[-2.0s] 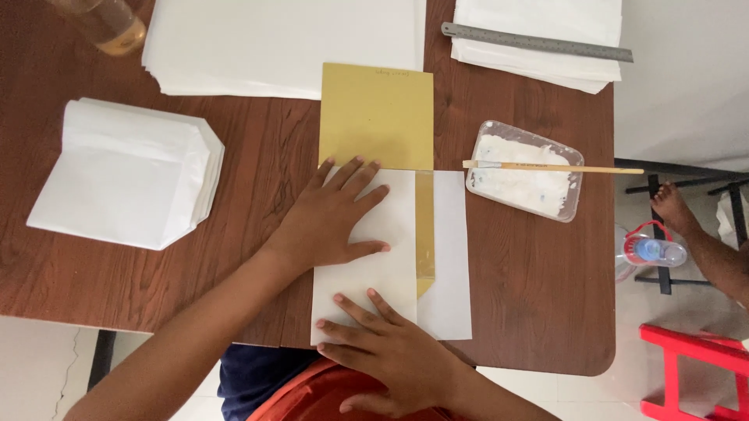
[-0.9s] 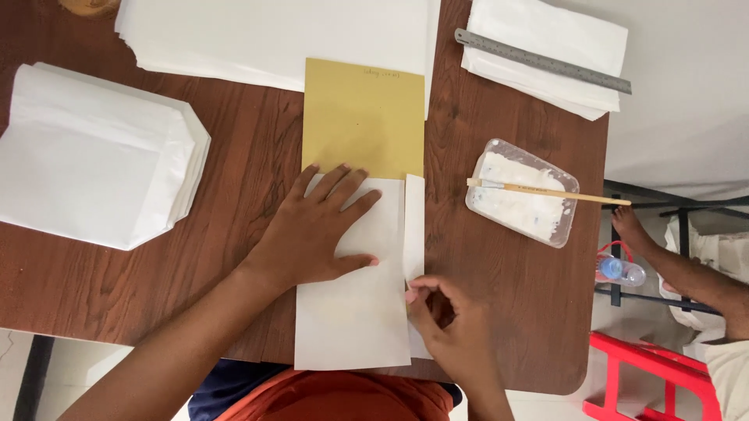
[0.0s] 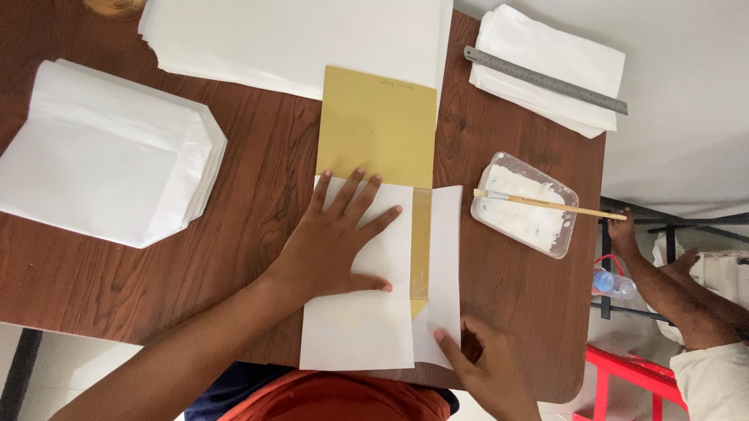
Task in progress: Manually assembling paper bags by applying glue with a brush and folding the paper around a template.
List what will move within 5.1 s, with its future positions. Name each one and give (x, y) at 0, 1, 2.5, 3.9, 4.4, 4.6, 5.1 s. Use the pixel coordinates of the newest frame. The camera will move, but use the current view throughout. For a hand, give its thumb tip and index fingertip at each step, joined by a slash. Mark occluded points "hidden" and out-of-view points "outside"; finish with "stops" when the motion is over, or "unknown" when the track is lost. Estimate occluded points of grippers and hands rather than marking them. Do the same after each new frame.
white paper sheet folded around template: (380, 277) (372, 280) (365, 277) (364, 271) (363, 274) (364, 272) (367, 277)
left hand: (392, 292)/(398, 208) (393, 271)/(404, 208) (391, 238)/(393, 200) (413, 254)/(412, 190) (411, 248)/(414, 191) (411, 248)/(416, 186) (413, 249)/(398, 192)
right hand: (437, 333)/(446, 352) (434, 280)/(442, 265) (409, 286)/(402, 245) outside/(396, 354) (400, 317)/(410, 249) (392, 382)/(392, 288) (411, 415)/(392, 361)

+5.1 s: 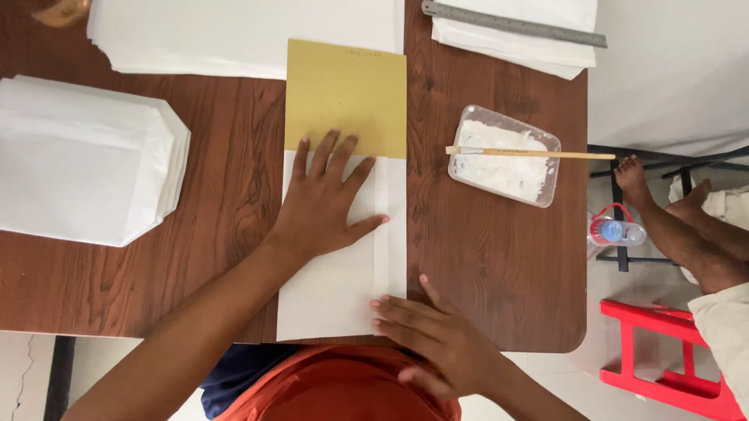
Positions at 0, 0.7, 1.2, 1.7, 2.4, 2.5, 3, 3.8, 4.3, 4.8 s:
left hand: (388, 216)/(367, 161) (379, 210)/(368, 170) (375, 198)/(378, 170) (349, 189)/(376, 176) (382, 218)/(377, 176) (381, 216)/(377, 172) (378, 213)/(378, 171) (378, 211)/(377, 167) (361, 202)/(367, 159) (362, 202)/(383, 163)
right hand: (396, 374)/(375, 325) (393, 251)/(386, 207) (381, 337)/(368, 258) (377, 372)/(361, 325) outside/(277, 348) (328, 403)/(293, 365) (386, 244)/(381, 193) (391, 413)/(368, 336) (409, 304)/(400, 265) (382, 290)/(378, 238)

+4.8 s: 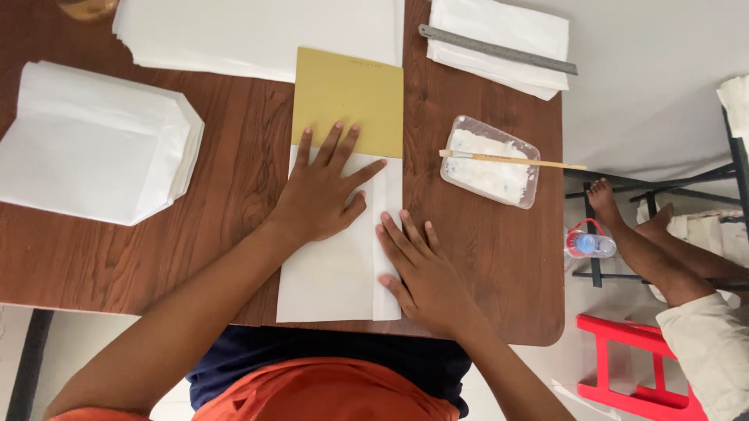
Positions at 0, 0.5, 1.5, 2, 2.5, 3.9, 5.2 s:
wooden glue brush: (513, 160) (513, 160) (513, 160) (513, 160) (538, 153) (598, 171) (597, 193)
left hand: (361, 195)/(381, 161) (363, 193)/(380, 156) (355, 197)/(360, 167) (358, 194)/(363, 165) (361, 194)/(366, 163) stops
right hand: (378, 276)/(375, 229) (375, 340)/(381, 301) (375, 316)/(384, 285) (579, 197)/(551, 206) (592, 148)/(571, 158) (639, 201)/(612, 204) (640, 219)/(616, 223)

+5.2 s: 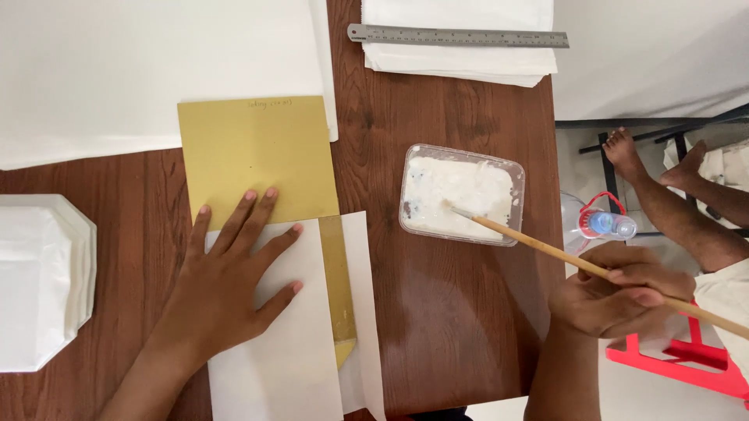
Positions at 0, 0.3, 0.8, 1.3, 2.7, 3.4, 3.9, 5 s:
wooden glue brush: (591, 268) (588, 267) (465, 319) (493, 290) (483, 300) (497, 302) (498, 317) (511, 324)
left hand: (297, 283)/(299, 229) (301, 309)/(294, 229) (315, 299)/(292, 228) (306, 287)/(345, 266) (319, 288)/(350, 266) (325, 290)/(352, 265) stops
right hand: (655, 290)/(625, 279) (725, 301)/(650, 271) (550, 313)/(534, 292) (610, 296)/(591, 286) (542, 329)/(524, 302) (578, 319)/(547, 298) (572, 346)/(542, 321) (568, 335)/(536, 324)

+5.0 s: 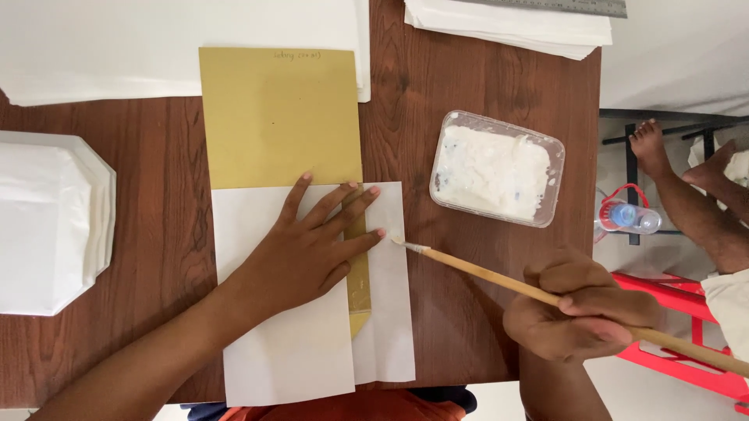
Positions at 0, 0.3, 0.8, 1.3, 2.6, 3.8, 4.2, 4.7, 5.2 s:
wooden glue brush: (562, 303) (540, 303) (526, 284) (557, 310) (527, 302) (646, 245) (687, 252) (687, 263) (553, 320)
left hand: (354, 253)/(380, 233) (349, 256)/(379, 228) (345, 253)/(367, 220) (349, 259)/(380, 203) (374, 258)/(381, 202) (378, 254)/(384, 207) (375, 251)/(390, 204) (377, 254)/(391, 196) (369, 248)/(369, 201)
right hand: (620, 320)/(580, 307) (589, 332)/(547, 306) (569, 316)/(533, 286) (630, 371)/(595, 330) (562, 324)/(525, 302) (686, 257)/(655, 243) outside/(709, 256) outside/(711, 271) (656, 371)/(626, 349)

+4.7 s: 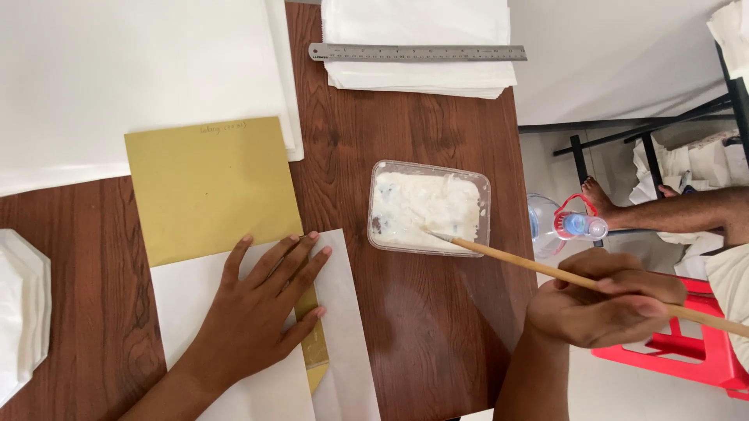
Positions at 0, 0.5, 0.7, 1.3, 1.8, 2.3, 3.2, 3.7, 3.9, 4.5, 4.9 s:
wooden glue brush: (588, 283) (478, 355) (434, 374) (441, 367) (490, 316) (454, 363) (461, 361) (491, 309) (470, 298) (483, 345) (485, 344)
left hand: (321, 306)/(326, 249) (313, 302)/(308, 255) (313, 302)/(306, 255) (315, 304)/(309, 253) stops
right hand: (657, 304)/(611, 287) (560, 397)/(542, 375) (452, 378)/(470, 402) (490, 414)/(467, 374) (526, 303)/(508, 316) (513, 407)/(486, 369) (503, 388)/(479, 362) (532, 302)/(508, 307) (502, 301)/(481, 288) (514, 337)/(488, 339) (520, 376)/(495, 341)

